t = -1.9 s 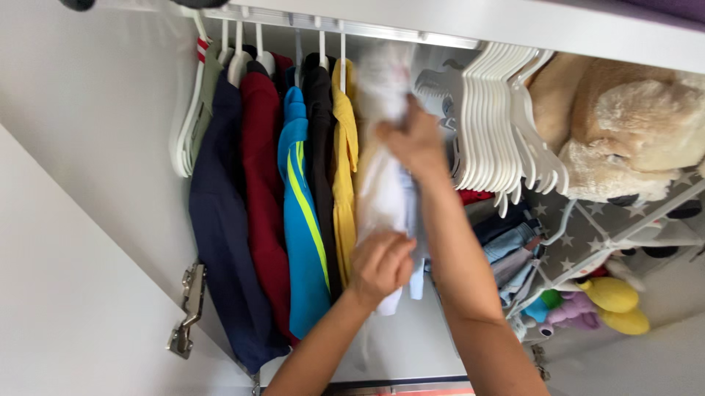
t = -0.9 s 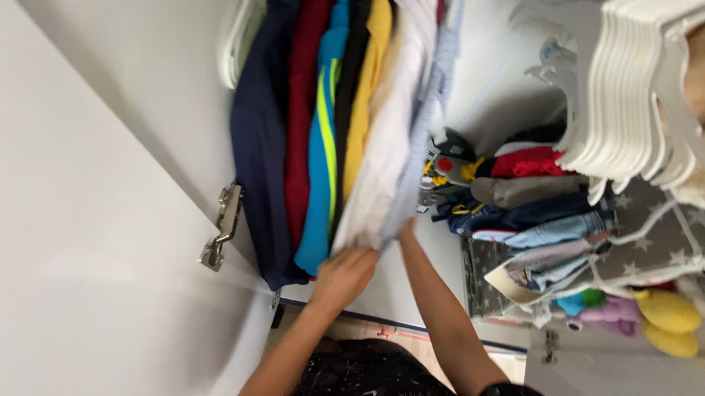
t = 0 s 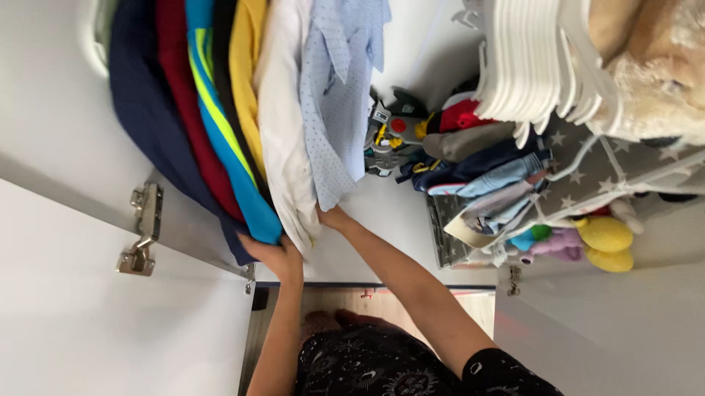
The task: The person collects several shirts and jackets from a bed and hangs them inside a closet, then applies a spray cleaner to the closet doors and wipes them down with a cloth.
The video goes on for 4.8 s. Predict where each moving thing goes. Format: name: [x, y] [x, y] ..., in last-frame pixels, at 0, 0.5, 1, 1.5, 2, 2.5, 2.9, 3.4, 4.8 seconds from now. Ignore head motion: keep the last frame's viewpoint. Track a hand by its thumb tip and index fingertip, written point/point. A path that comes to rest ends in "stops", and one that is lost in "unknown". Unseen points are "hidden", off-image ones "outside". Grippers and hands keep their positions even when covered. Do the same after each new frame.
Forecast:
white shirt: [283, 121] [330, 113] [289, 130] [286, 131] [274, 117] [299, 132] stops
light blue dotted shirt: [336, 99] [360, 80] [337, 84] [337, 82] [330, 73] [336, 81] stops
turquoise jacket with neon stripe: [222, 137] [237, 152] stops
hanger with caps: [490, 176] [490, 176] [490, 176] [490, 176] [490, 176] [490, 176] [490, 176] [522, 174] [509, 160]
left hand: [284, 238]/[241, 231] [385, 217]/[396, 204] [340, 159]/[343, 146] [333, 163]/[336, 149] [324, 161]/[327, 146] [356, 183]/[361, 168] [430, 251]/[436, 239] [623, 223]/[639, 204] [546, 198]/[532, 157]
right hand: [336, 200]/[338, 200] [364, 115]/[379, 102] [339, 149]/[341, 145] [353, 123]/[359, 112] [318, 164]/[312, 162] [385, 198]/[383, 189] [542, 209]/[579, 211] [601, 183]/[639, 168] [602, 167]/[593, 161]

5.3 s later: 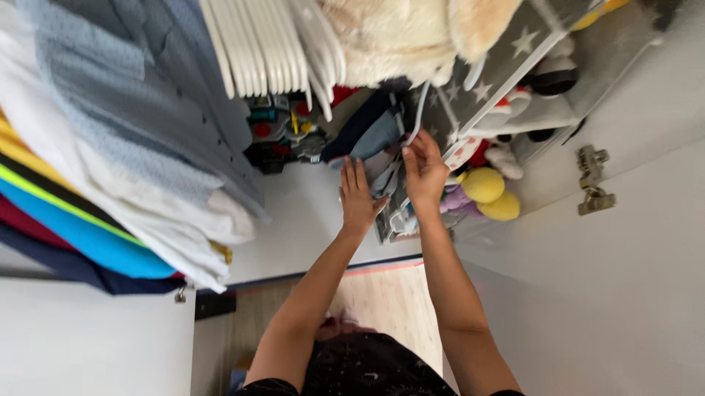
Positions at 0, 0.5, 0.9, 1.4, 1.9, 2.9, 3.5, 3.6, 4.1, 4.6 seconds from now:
hanger with caps: [377, 137] [371, 153] stops
white closet door with lifebuoy decoration: [606, 286] [606, 286] [606, 286] [606, 286] outside [523, 260] outside outside outside [523, 357]
left hand: [387, 201]/[357, 161] [334, 312]/[329, 295] [344, 354]/[346, 332] outside outside outside/[388, 365] outside outside outside outside/[405, 383]
right hand: [406, 147]/[417, 128] [354, 253]/[354, 247] [393, 312]/[396, 303] outside outside outside outside outside outside outside/[455, 379]

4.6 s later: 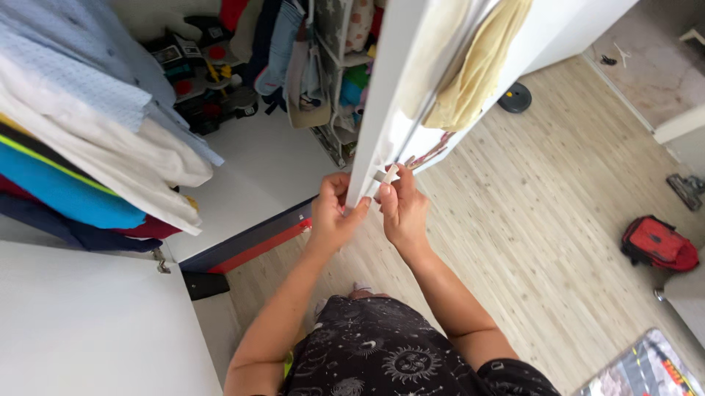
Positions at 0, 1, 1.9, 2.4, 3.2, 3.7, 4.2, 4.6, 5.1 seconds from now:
white closet door with lifebuoy decoration: [408, 77] [298, 27] stops
white closet door with ship wheel decoration: [94, 324] [94, 324] [127, 185] [97, 148] [182, 213] stops
orange spray bottle: hidden hidden hidden hidden outside outside outside [613, 282] [549, 86]
left hand: [366, 199]/[353, 177] outside [234, 327]/[189, 320] [221, 159]/[208, 131] [392, 370]/[383, 378] outside outside [501, 255]/[470, 259] [472, 88]/[439, 89]
right hand: [384, 183]/[393, 166] [243, 285]/[240, 274] [235, 325]/[223, 300] [247, 128]/[242, 113] [378, 352]/[369, 361] outside outside [464, 259]/[451, 257] [442, 155]/[434, 157]

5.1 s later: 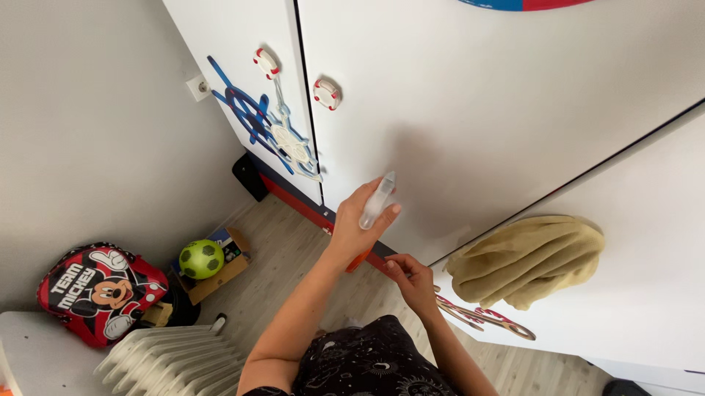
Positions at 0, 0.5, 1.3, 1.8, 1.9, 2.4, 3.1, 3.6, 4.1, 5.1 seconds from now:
orange spray bottle: [370, 220] [324, 211] outside outside outside outside hidden hidden hidden hidden
pale yellow cloth: [527, 261] [527, 261] [527, 261] [527, 261] [527, 261] [527, 261] [486, 286] [499, 148] [436, 200] [381, 151]
left hand: [399, 205]/[385, 181] [358, 194]/[349, 196] outside outside outside outside [485, 303]/[465, 243] [369, 216]/[382, 195] [341, 207]/[342, 196] [304, 131]/[304, 124]
right hand: [390, 263]/[388, 260] [368, 249]/[364, 247] [222, 376]/[221, 372] outside outside [384, 317]/[400, 306] [552, 291]/[556, 259] [478, 157]/[494, 126] [409, 185]/[406, 169] [347, 125]/[341, 114]

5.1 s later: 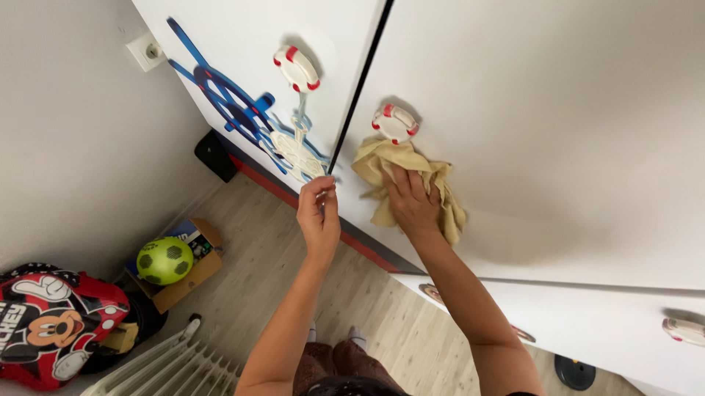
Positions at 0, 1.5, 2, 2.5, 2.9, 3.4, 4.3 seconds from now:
pale yellow cloth: [410, 185] [365, 221] [387, 249] [460, 250] [438, 265] [463, 264] [414, 183]
left hand: [333, 188]/[332, 178] [315, 238]/[322, 226] [337, 258]/[345, 251] [367, 261]/[378, 255] [372, 271]/[382, 265] [418, 269]/[435, 266] [357, 174]/[369, 156]
right hand: [389, 176]/[381, 161] [358, 230]/[352, 221] [378, 246]/[374, 235] [408, 249]/[410, 239] [433, 267]/[439, 259] [440, 257]/[442, 247] [384, 179]/[379, 164]

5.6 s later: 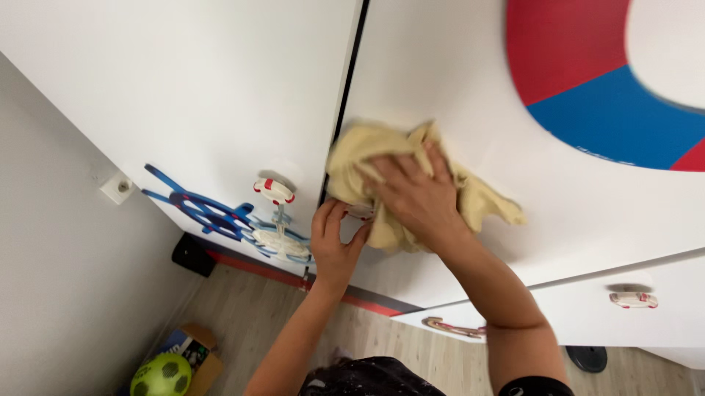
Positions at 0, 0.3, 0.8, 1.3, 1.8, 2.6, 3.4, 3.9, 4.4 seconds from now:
pale yellow cloth: [410, 185] [397, 198] [400, 170] [390, 167] [386, 203] [591, 232] hidden hidden outside
left hand: [370, 224]/[344, 199] [349, 229]/[341, 203] [338, 228]/[334, 210] [331, 226]/[329, 215] [321, 227]/[326, 222] [401, 233]/[411, 237] outside unknown
right hand: [382, 181]/[358, 163] [378, 193]/[360, 167] [371, 155]/[358, 135] [358, 147]/[356, 128] [365, 183]/[358, 168] [608, 222]/[669, 240] unknown

